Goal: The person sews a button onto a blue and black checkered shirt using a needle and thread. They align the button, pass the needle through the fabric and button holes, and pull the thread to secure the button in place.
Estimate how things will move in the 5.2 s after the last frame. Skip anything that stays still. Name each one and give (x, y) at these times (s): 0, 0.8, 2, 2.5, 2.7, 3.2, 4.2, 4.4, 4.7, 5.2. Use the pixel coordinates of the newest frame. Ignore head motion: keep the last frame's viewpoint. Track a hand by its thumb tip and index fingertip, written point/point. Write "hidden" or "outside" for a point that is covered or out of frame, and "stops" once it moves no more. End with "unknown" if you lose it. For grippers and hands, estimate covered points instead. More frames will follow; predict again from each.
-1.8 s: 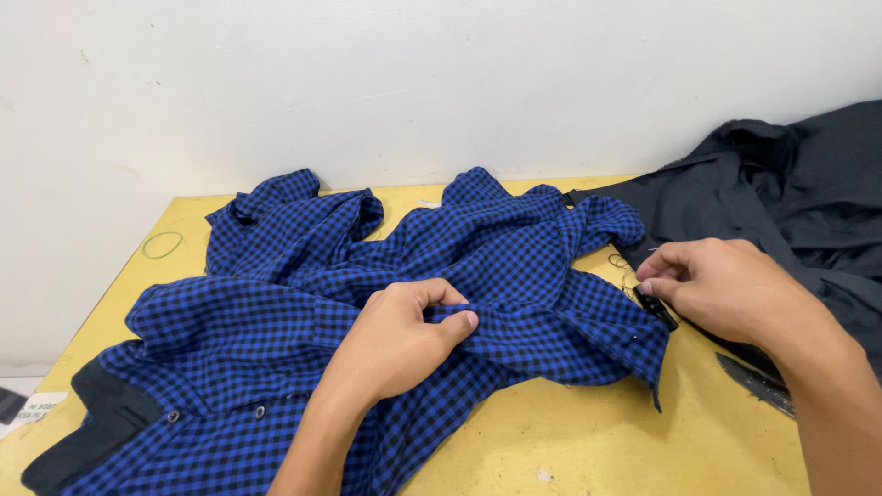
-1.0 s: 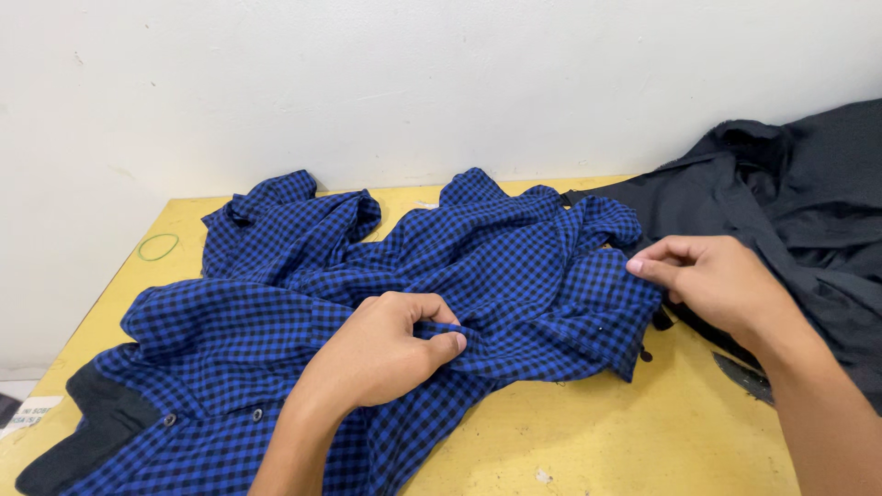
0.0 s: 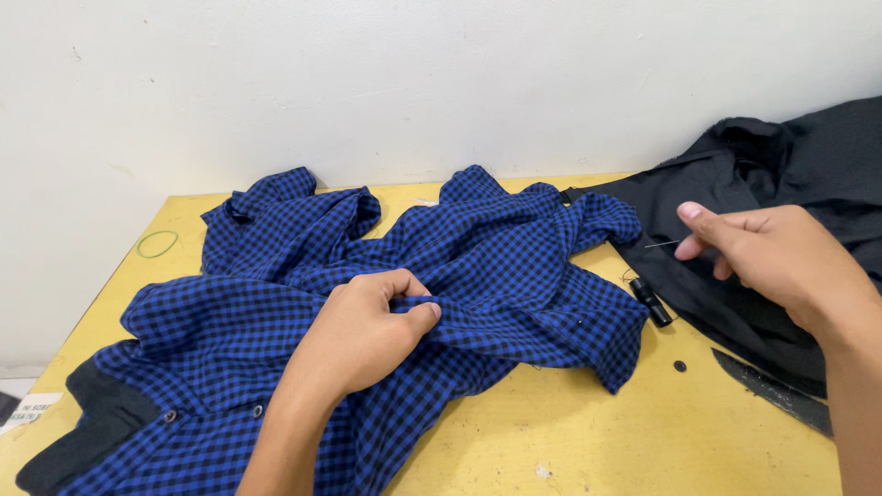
blue and black checkered shirt: (369, 306) (364, 303) (363, 304) (366, 303) (364, 305) (368, 304) (340, 306) (334, 304) stops
sewing needle with black thread: (661, 244) hidden hidden (661, 235) (651, 207) (625, 193) (532, 144) (534, 111) (533, 99) (511, 153)
left hand: (435, 312)/(422, 311) (459, 311)/(462, 313) (455, 318)/(461, 316) (459, 325)/(460, 319) (471, 338)/(469, 334) (475, 330)/(481, 320) (461, 274)/(451, 255) (449, 259)/(436, 250) (456, 262)/(448, 244) (460, 271)/(466, 264)
right hand: (690, 221)/(699, 259) (656, 242)/(665, 245) (642, 268)/(666, 260) (665, 250)/(676, 254) (670, 222)/(676, 223) (591, 231)/(579, 233) (544, 167)/(557, 161) (544, 135)/(558, 137) (550, 130)/(563, 125) (534, 174)/(530, 166)

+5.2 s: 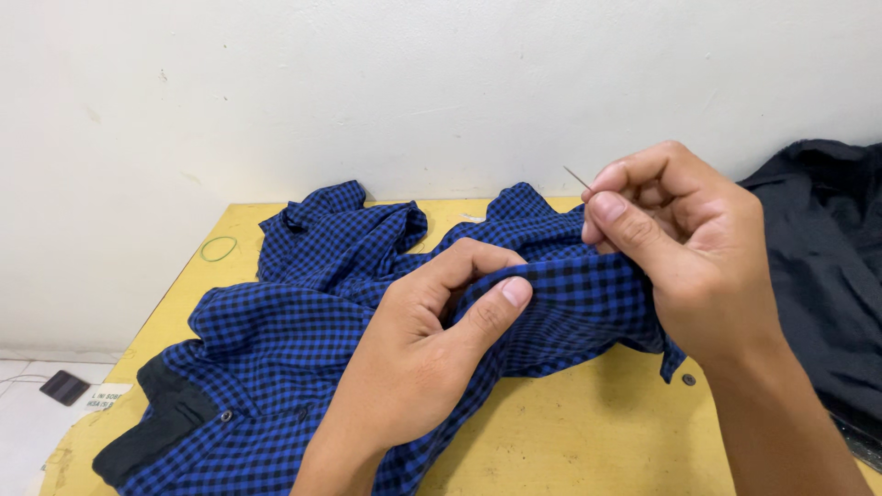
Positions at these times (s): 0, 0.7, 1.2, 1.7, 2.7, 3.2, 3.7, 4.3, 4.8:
sewing needle with black thread: (577, 179) (580, 226) (582, 256) (578, 268) hidden hidden hidden hidden hidden
left hand: (523, 294)/(527, 287) (526, 292)/(507, 278) (524, 284)/(505, 271) (525, 284)/(507, 276) (524, 285)/(510, 274) (525, 285)/(508, 279) (530, 286)/(513, 280) (543, 293)/(534, 285) (553, 305)/(549, 292)
right hand: (601, 200)/(596, 192) (638, 198)/(617, 194) (622, 241)/(599, 242) (615, 256)/(587, 263) (614, 252)/(588, 261) (613, 260)/(587, 269) (610, 267)/(584, 272) (613, 263)/(589, 268) (607, 267)/(585, 274)

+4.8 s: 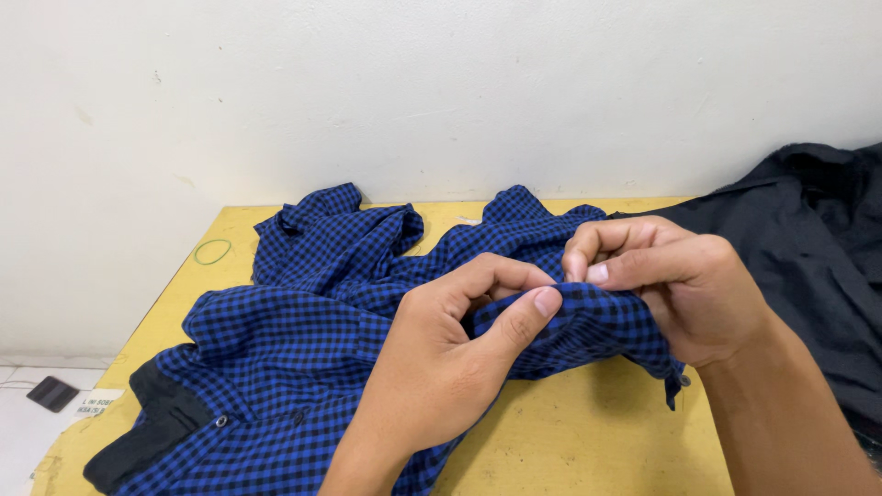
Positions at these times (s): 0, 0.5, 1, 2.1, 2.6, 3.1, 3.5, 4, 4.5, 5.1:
blue and black checkered shirt: (390, 318) (390, 316) (392, 314) (396, 314) (397, 321) (404, 328) (405, 326) (413, 325) (401, 328) (392, 336)
sewing needle with black thread: hidden hidden hidden hidden hidden (525, 345) (517, 353) (516, 359) (526, 367) (506, 361)
left hand: (551, 306)/(547, 292) (545, 296)/(541, 289) (554, 294)/(539, 273) (520, 283)/(519, 294) (525, 355)/(524, 349) (526, 372)/(526, 368) (522, 379)/(520, 368) (519, 385)/(518, 371) (524, 394)/(523, 378) (507, 390)/(501, 373)
right hand: (604, 268)/(583, 274) (593, 276)/(570, 277) (586, 271)/(563, 251) (542, 266)/(529, 258) (527, 327)/(519, 322) (662, 341)/(666, 333) (722, 399)/(723, 378) (735, 401)/(738, 379) (647, 310)/(641, 293) (534, 336)/(521, 314)

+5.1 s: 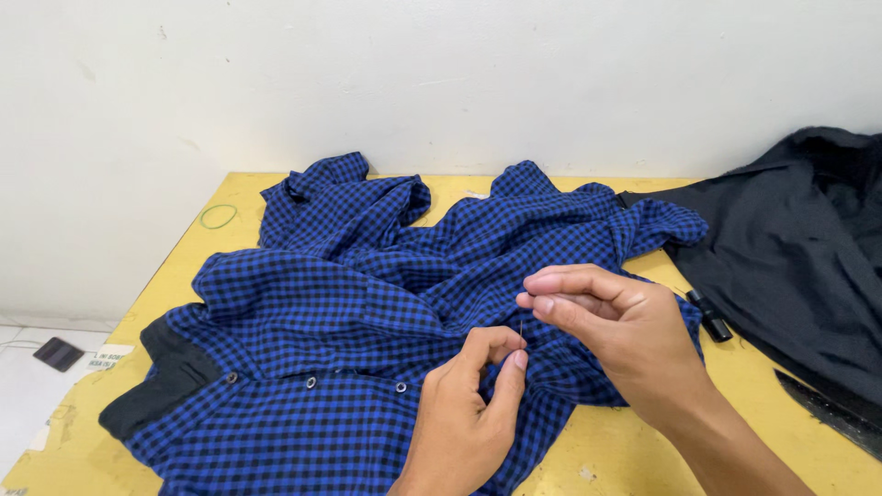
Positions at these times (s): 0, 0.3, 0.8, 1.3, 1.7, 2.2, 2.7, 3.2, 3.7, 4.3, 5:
sewing needle with black thread: (521, 332) (522, 332) (528, 335) (526, 334) (526, 333) (528, 334) (529, 336) (523, 335) (524, 347) (523, 368) (514, 343)
small black button: hidden (533, 305) (532, 321) (532, 324) (533, 322) (532, 326) (535, 327) (528, 328) (513, 338) (514, 330) (516, 321)
left hand: (521, 359)/(516, 344) (521, 359)/(515, 343) (520, 358)/(517, 339) (518, 356)/(515, 338) (518, 356)/(516, 339) (518, 356)/(516, 338) (519, 359)/(516, 340) (513, 352)/(503, 332) (523, 370)/(516, 357) (518, 391)/(514, 377) (511, 370)/(505, 360)
right hand: (549, 308)/(536, 286) (548, 316)/(543, 279) (547, 339)/(539, 274) (546, 339)/(538, 275) (548, 340)/(540, 274) (548, 340)/(538, 273) (546, 344)/(536, 274) (545, 344)/(531, 288) (544, 326)/(537, 310) (525, 349)/(519, 333) (530, 328)/(527, 308)

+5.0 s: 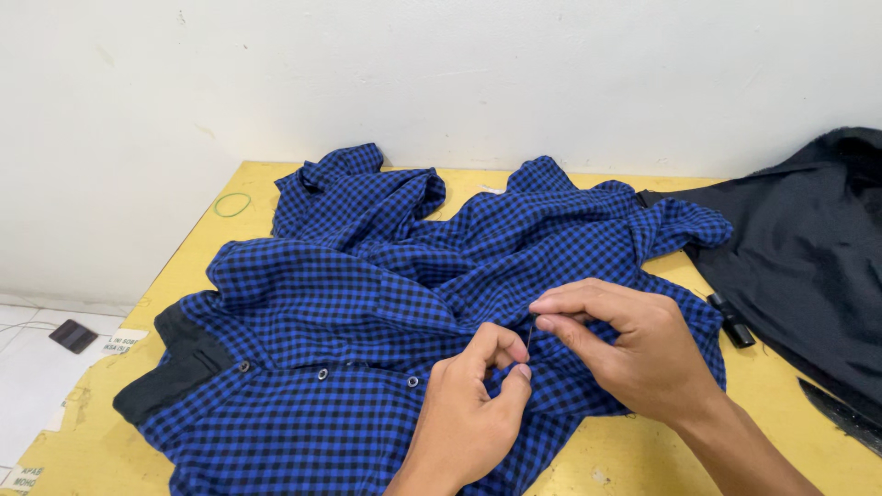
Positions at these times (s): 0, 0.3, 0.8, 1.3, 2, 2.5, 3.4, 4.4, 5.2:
small black button: (532, 318) (529, 323) (529, 323) (530, 322) (533, 323) (529, 329) (544, 304) hidden hidden
left hand: (526, 368)/(519, 358) (524, 369)/(520, 358) (525, 368)/(521, 358) (525, 367)/(521, 358) (527, 365)/(522, 357) (525, 361)/(522, 348) (530, 335)/(522, 349) (528, 273)/(525, 278) (532, 267)/(535, 277)
right hand: (547, 326)/(544, 306) (548, 333)/(542, 312) (546, 332)/(543, 313) (547, 331)/(545, 313) (549, 332)/(548, 313) (546, 339)/(545, 321) (560, 296)/(547, 286) (546, 255)/(543, 242) (549, 254)/(547, 237)

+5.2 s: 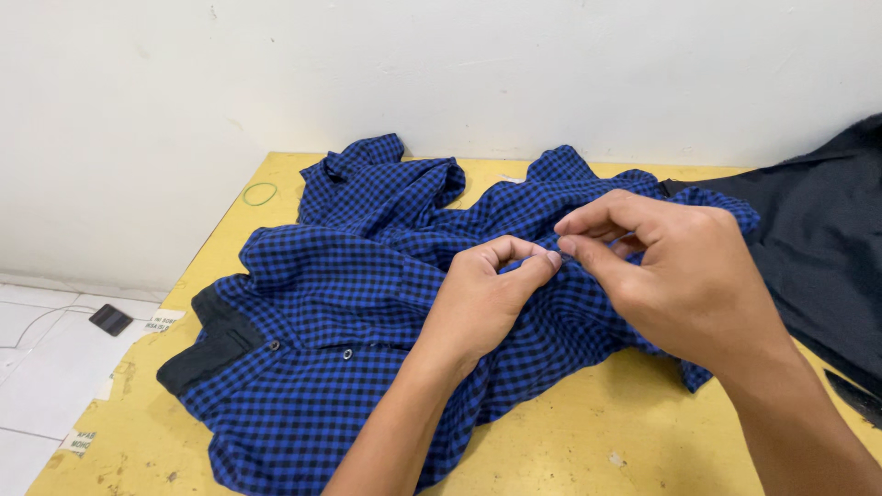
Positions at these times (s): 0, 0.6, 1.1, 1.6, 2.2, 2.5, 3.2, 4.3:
sewing needle with black thread: hidden (649, 154) hidden hidden (587, 239) (603, 220) (631, 190) (571, 257)
small black button: hidden (551, 269) (553, 271) (551, 269) (558, 271) (554, 273) hidden (574, 278)
left hand: (555, 255)/(557, 266) (550, 268)/(535, 276) (551, 272)/(536, 275) (545, 271)/(532, 278) (550, 271)/(538, 277) (548, 276)/(536, 282) (541, 277)/(530, 285) (560, 282)/(554, 278)
right hand: (572, 242)/(570, 225) (650, 181)/(637, 167) (608, 257)/(611, 271) (678, 190)/(663, 193) (565, 280)/(568, 258) (581, 247)/(594, 238) (612, 233)/(611, 213) (573, 261)/(573, 263)

